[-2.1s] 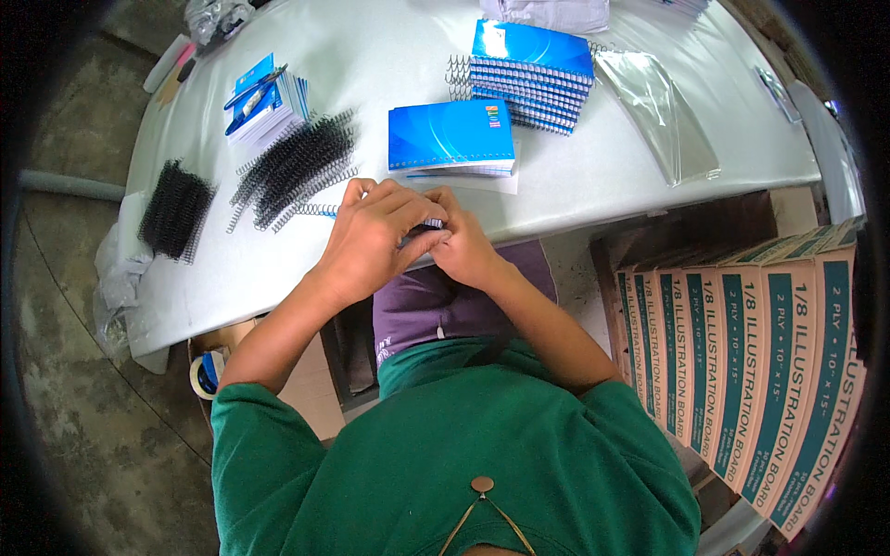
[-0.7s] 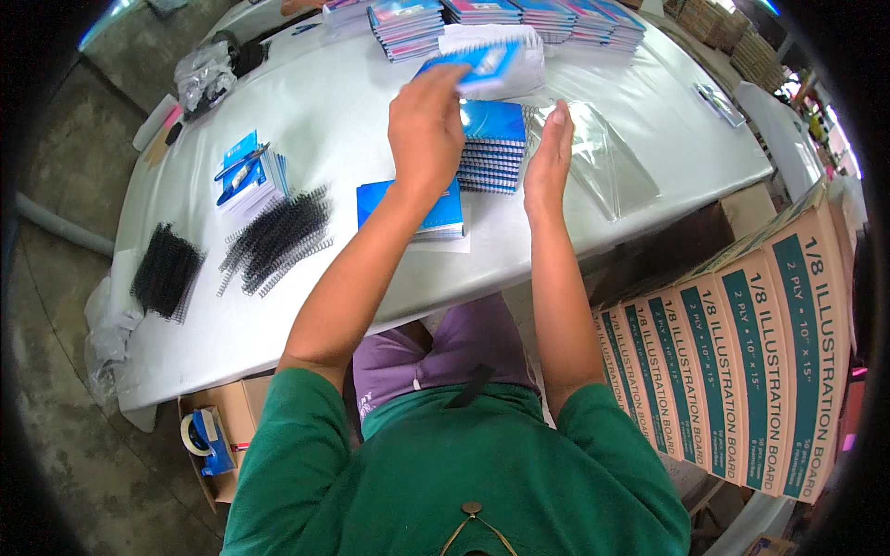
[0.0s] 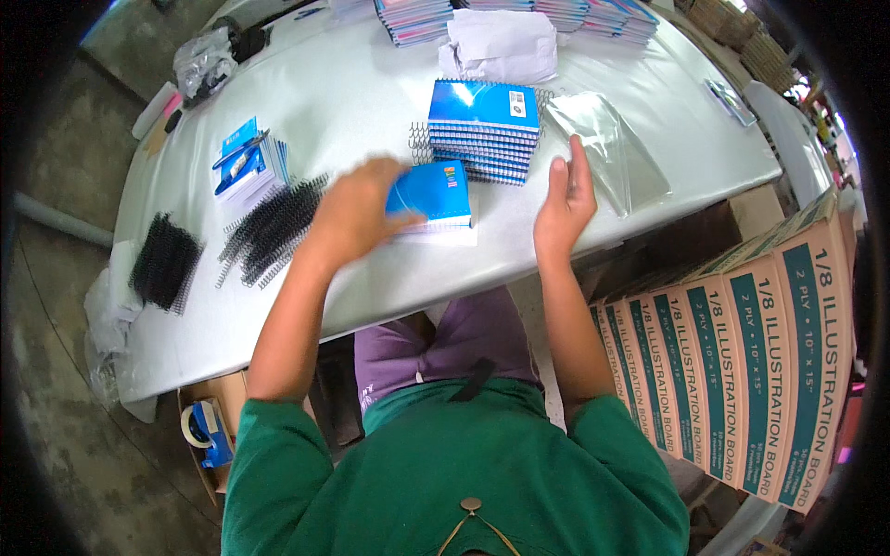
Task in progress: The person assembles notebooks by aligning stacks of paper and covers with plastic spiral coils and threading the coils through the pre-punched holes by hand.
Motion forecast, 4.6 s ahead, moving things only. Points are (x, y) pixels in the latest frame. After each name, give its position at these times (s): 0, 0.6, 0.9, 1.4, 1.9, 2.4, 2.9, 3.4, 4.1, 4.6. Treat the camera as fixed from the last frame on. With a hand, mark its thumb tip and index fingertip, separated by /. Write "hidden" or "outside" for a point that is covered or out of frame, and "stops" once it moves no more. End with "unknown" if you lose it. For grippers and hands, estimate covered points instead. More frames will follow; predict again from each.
blue spiral notebook: (421, 193) (402, 257) (400, 263) (394, 252) (397, 250) (397, 255) (388, 285) (388, 289) (387, 296) (381, 297)
black spiral coil: hidden hidden hidden (268, 239) (304, 255) (306, 257) (321, 267) (338, 269) (344, 278) (344, 277)
left hand: (409, 212)/(400, 164) (352, 268)/(345, 226) (345, 268)/(356, 238) (289, 232)/(290, 224) (333, 240)/(337, 254) (342, 273)/(343, 228) (369, 284)/(296, 225) (398, 349)/(350, 291) (417, 375)/(394, 312) (413, 328)/(352, 253)
right hand: (552, 160)/(565, 139) (423, 271)/(419, 257) (412, 273)/(406, 244) (409, 259)/(400, 232) (412, 258)/(400, 236) (410, 262)/(398, 242) (405, 296)/(389, 276) (403, 294)/(389, 273) (404, 300)/(382, 274) (388, 305)/(370, 277)

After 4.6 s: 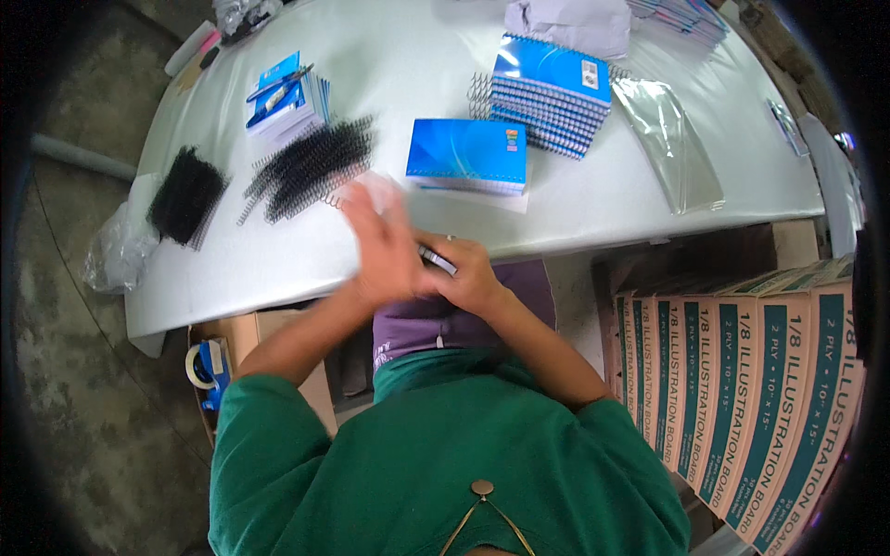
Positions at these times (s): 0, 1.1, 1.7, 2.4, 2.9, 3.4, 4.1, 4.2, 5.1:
blue spiral notebook: (420, 253) (413, 226) (429, 242) (554, 67) stops
blue spiral notebook: (467, 150) (467, 150) (467, 150) (467, 150) (463, 157) (441, 216) (446, 220) (446, 217) (445, 208)
black spiral coil: (381, 227) (397, 214) (402, 232) (550, 87) hidden hidden hidden hidden hidden
black spiral coil: hidden hidden hidden hidden hidden hidden hidden (319, 185) (334, 205)
left hand: (447, 291)/(394, 202) (445, 240)/(449, 222) (451, 243)/(461, 208) (512, 75)/(492, 56) (445, 190)/(457, 154) (375, 209)/(364, 158) (380, 220)/(387, 191) (347, 185)/(336, 163) (366, 188)/(367, 205)
right hand: (424, 262)/(410, 230) (420, 236)/(435, 199) (428, 246)/(437, 204) (598, 101)/(611, 82) (604, 186)/(625, 161) (471, 233)/(467, 213) (454, 232)/(455, 211) (455, 231)/(450, 211) (454, 218)/(446, 194)

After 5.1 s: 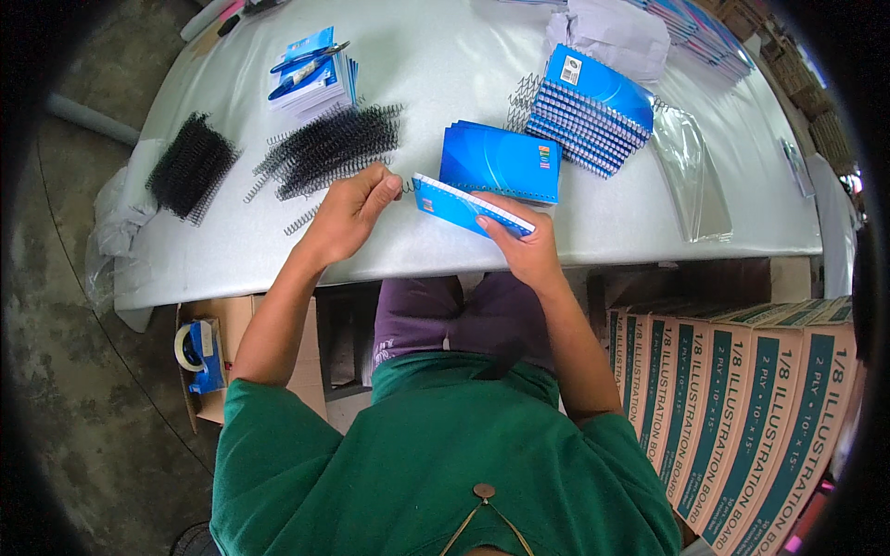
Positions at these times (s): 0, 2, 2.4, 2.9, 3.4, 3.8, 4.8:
blue spiral notebook: (470, 208) (440, 274) (448, 260) (449, 268) (448, 239) (447, 242) (605, 82)
black spiral coil: (359, 192) (388, 238) (415, 233) (421, 227) (428, 221) (427, 229) (615, 64)
left hand: (397, 179)/(391, 196) (442, 291)/(370, 194) (454, 359)/(462, 282) (488, 314)/(481, 221) (469, 254)/(484, 235) (465, 254)/(476, 233) (576, 66)/(553, 57)
right hand: (482, 220)/(476, 196) (458, 275)/(441, 253) (465, 272)/(451, 243) (443, 285)/(434, 250) (443, 249)/(442, 226) (442, 250)/(441, 227) (634, 114)/(646, 118)

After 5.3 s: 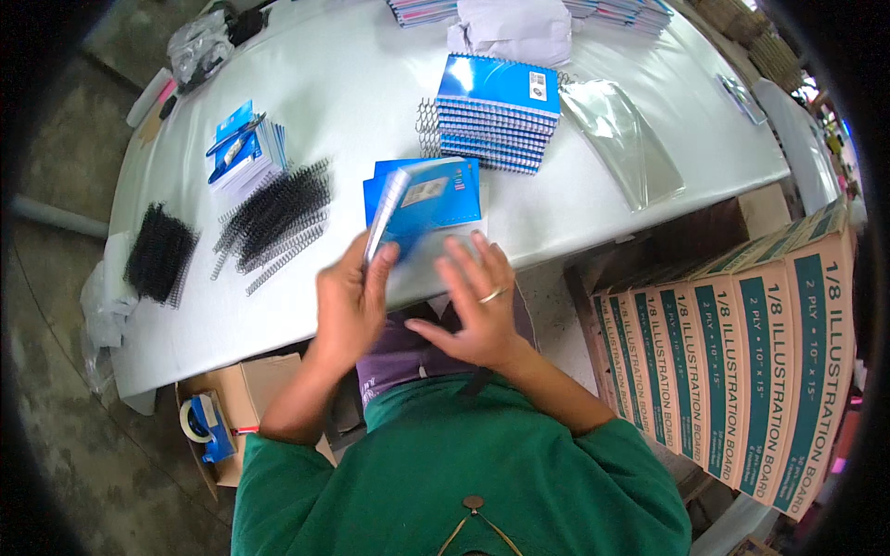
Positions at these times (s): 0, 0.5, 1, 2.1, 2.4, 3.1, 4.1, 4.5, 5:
blue spiral notebook: (413, 211) (415, 261) (408, 249) (408, 240) (409, 255) (400, 290) (389, 308) (377, 267) (384, 263)
black spiral coil: (285, 260) (285, 260) (285, 255) (293, 238) (305, 260) (314, 268) (356, 262) (369, 260) (367, 254)
left hand: (390, 254)/(389, 237) (359, 275)/(374, 253) (302, 255)/(291, 246) (324, 229)/(325, 233) (339, 263)/(336, 238) (378, 298)/(313, 228) (405, 313)/(348, 242) (440, 359)/(413, 290) (417, 277)/(423, 260)
right hand: (430, 301)/(442, 254) (423, 266)/(413, 239) (421, 253)/(406, 235) (422, 245)/(409, 227) (423, 262)/(408, 242) (406, 292)/(392, 276) (390, 310)/(369, 285) (390, 291)/(385, 255) (397, 273)/(403, 236)

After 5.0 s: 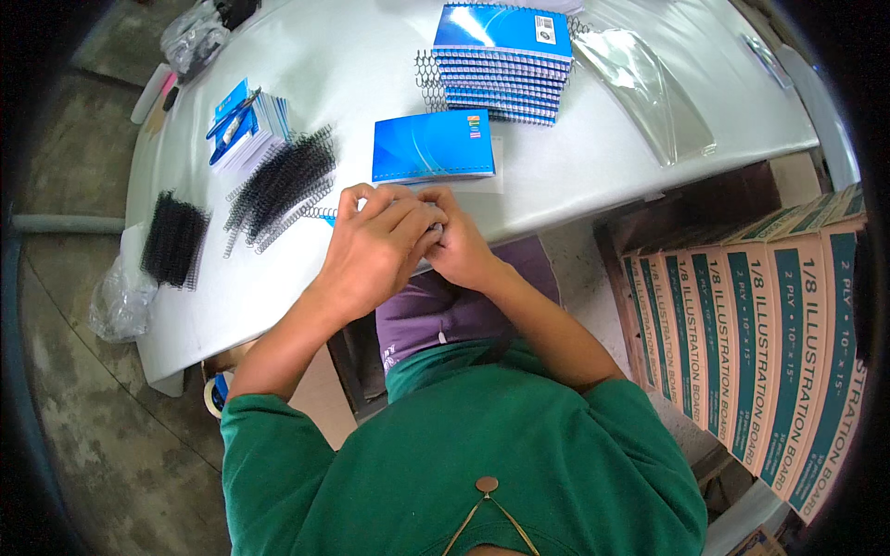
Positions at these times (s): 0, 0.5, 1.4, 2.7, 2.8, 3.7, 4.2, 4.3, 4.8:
blue spiral notebook: (394, 227) (492, 128) (507, 26) stops
blue spiral notebook: (432, 145) (432, 145) (432, 145) (424, 210) (422, 206) (416, 224) (421, 254) (406, 264) (408, 256)
black spiral coil: (375, 218) (487, 75) (495, 49) hidden hidden hidden hidden hidden hidden
black spiral coil: hidden hidden hidden (294, 232) (300, 221) (318, 219) (339, 239) (339, 251) (353, 242)
left hand: (429, 240)/(433, 221) (419, 137)/(280, 33) (433, 56)/(403, 30) (321, 214)/(312, 205) (330, 213)/(324, 208) (391, 233)/(335, 166) (416, 283)/(347, 219) (404, 250)/(307, 193) (438, 326)/(412, 265)
right hand: (410, 237)/(414, 197) (530, 144)/(571, 103) (568, 65)/(600, 36) (437, 219)/(424, 199) (436, 215)/(422, 192) (432, 232)/(415, 211) (425, 254)/(406, 238) (414, 265)/(390, 250) (420, 257)/(395, 230)

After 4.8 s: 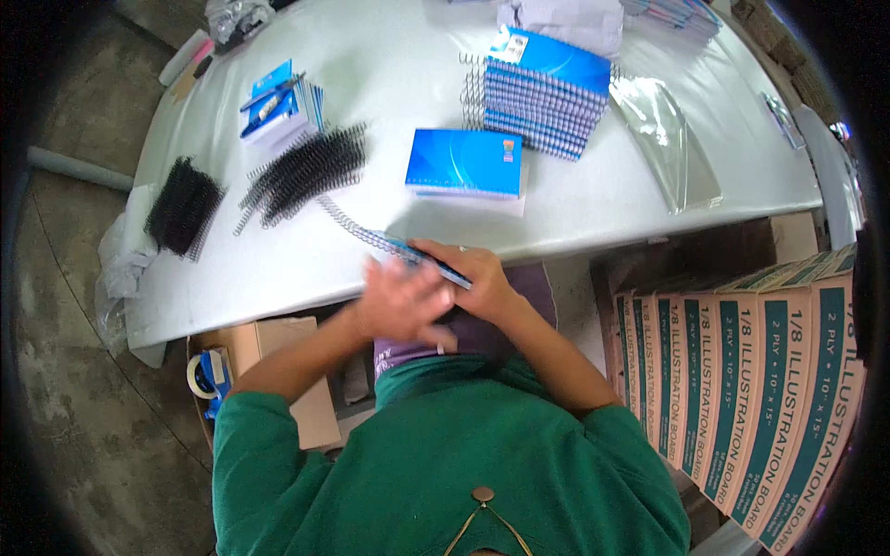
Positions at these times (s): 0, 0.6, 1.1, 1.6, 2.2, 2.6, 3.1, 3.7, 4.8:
blue spiral notebook: (427, 261) (415, 235) (424, 245) (429, 247) outside (560, 55) stops
blue unbound notebook: (464, 161) (464, 161) (464, 161) (464, 161) (464, 161) (464, 161) (463, 166) (476, 155) (454, 234)
black spiral coil: (373, 239) (405, 228) (400, 234) (399, 238) outside (567, 36) hidden hidden hidden
left hand: (442, 334)/(428, 270) (459, 331)/(453, 271) (440, 260)/(454, 233) (451, 259)/(457, 230) (552, 19)/outside (498, 33)/(489, 58) (454, 202)/(461, 168) (461, 170)/(468, 151) (352, 203)/(357, 182)
right hand: (436, 265)/(418, 234) (428, 252)/(433, 197) (431, 247)/(445, 187) (431, 249)/(437, 193) (660, 89)/(657, 78) (606, 76)/(606, 67) (577, 209)/(568, 188) (512, 225)/(552, 182) (465, 244)/(455, 225)

